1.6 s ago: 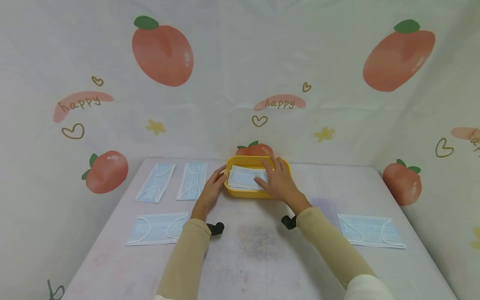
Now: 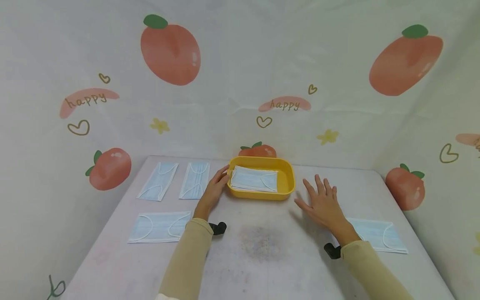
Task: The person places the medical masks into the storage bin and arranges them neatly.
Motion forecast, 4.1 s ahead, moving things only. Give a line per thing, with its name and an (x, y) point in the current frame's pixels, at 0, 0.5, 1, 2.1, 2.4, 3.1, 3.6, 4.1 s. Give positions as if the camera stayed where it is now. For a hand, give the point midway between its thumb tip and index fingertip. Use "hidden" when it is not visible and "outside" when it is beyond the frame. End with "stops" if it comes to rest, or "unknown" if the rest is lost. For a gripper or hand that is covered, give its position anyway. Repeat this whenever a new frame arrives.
light blue medical mask: (373, 235) (373, 235) (373, 235) (373, 235) (373, 235) (371, 233) (368, 233) (363, 224)
right hand: (300, 191) (318, 194) (337, 200) (371, 217) (373, 220) (380, 223) (384, 221) (391, 215)

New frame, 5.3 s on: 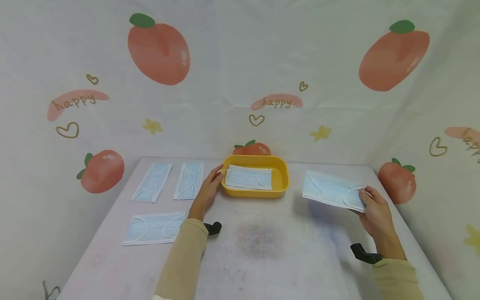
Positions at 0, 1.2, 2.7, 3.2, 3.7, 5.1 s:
light blue medical mask: hidden (296, 175) (262, 165) (253, 167) (249, 170) (249, 177)

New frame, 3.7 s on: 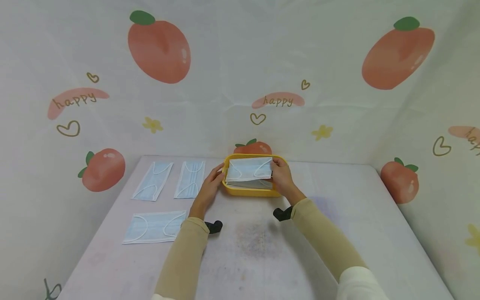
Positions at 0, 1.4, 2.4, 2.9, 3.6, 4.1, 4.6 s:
right hand: (269, 160) (257, 164) (262, 172) (271, 176) (279, 180) (281, 180) (283, 180)

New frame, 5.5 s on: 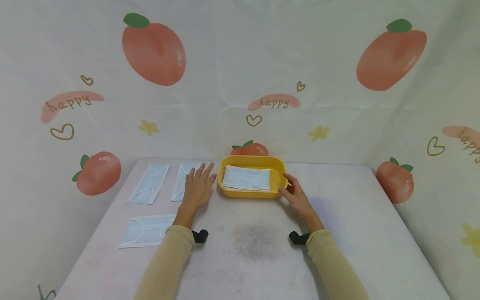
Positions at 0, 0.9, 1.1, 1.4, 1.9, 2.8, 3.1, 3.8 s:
light blue medical mask: (184, 178) (184, 178) (184, 178) (188, 181) (188, 181) (188, 179) (190, 181) (189, 169)
left hand: (210, 169) (187, 179) (186, 182) (184, 184) (180, 184) (171, 184) (169, 182) (167, 168)

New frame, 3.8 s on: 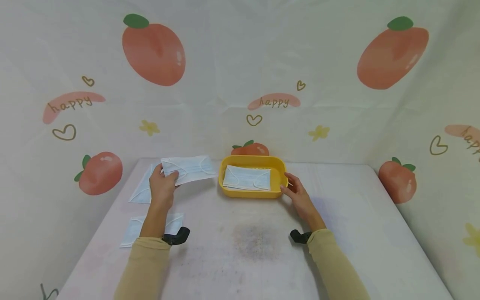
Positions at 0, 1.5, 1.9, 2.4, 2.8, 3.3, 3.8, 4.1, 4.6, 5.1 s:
light blue medical mask: (189, 169) (240, 159) (244, 164) (249, 169) (250, 172) (250, 173) (248, 177) stops
left hand: (168, 167) (220, 153) (226, 156) (232, 160) (233, 163) (229, 164) (235, 157) (237, 159) (229, 160) unknown

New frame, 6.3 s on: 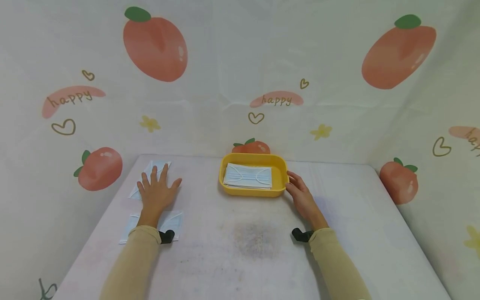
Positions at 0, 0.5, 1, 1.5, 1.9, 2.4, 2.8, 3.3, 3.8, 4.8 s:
light blue medical mask: (156, 169) (156, 169) (156, 169) (156, 169) (148, 180) (148, 181) (149, 177) (155, 171) (163, 164) (209, 158)
left hand: (169, 172) (158, 177) (147, 180) (141, 184) (139, 187) (136, 184) (134, 180) (134, 175) (141, 164) (186, 154)

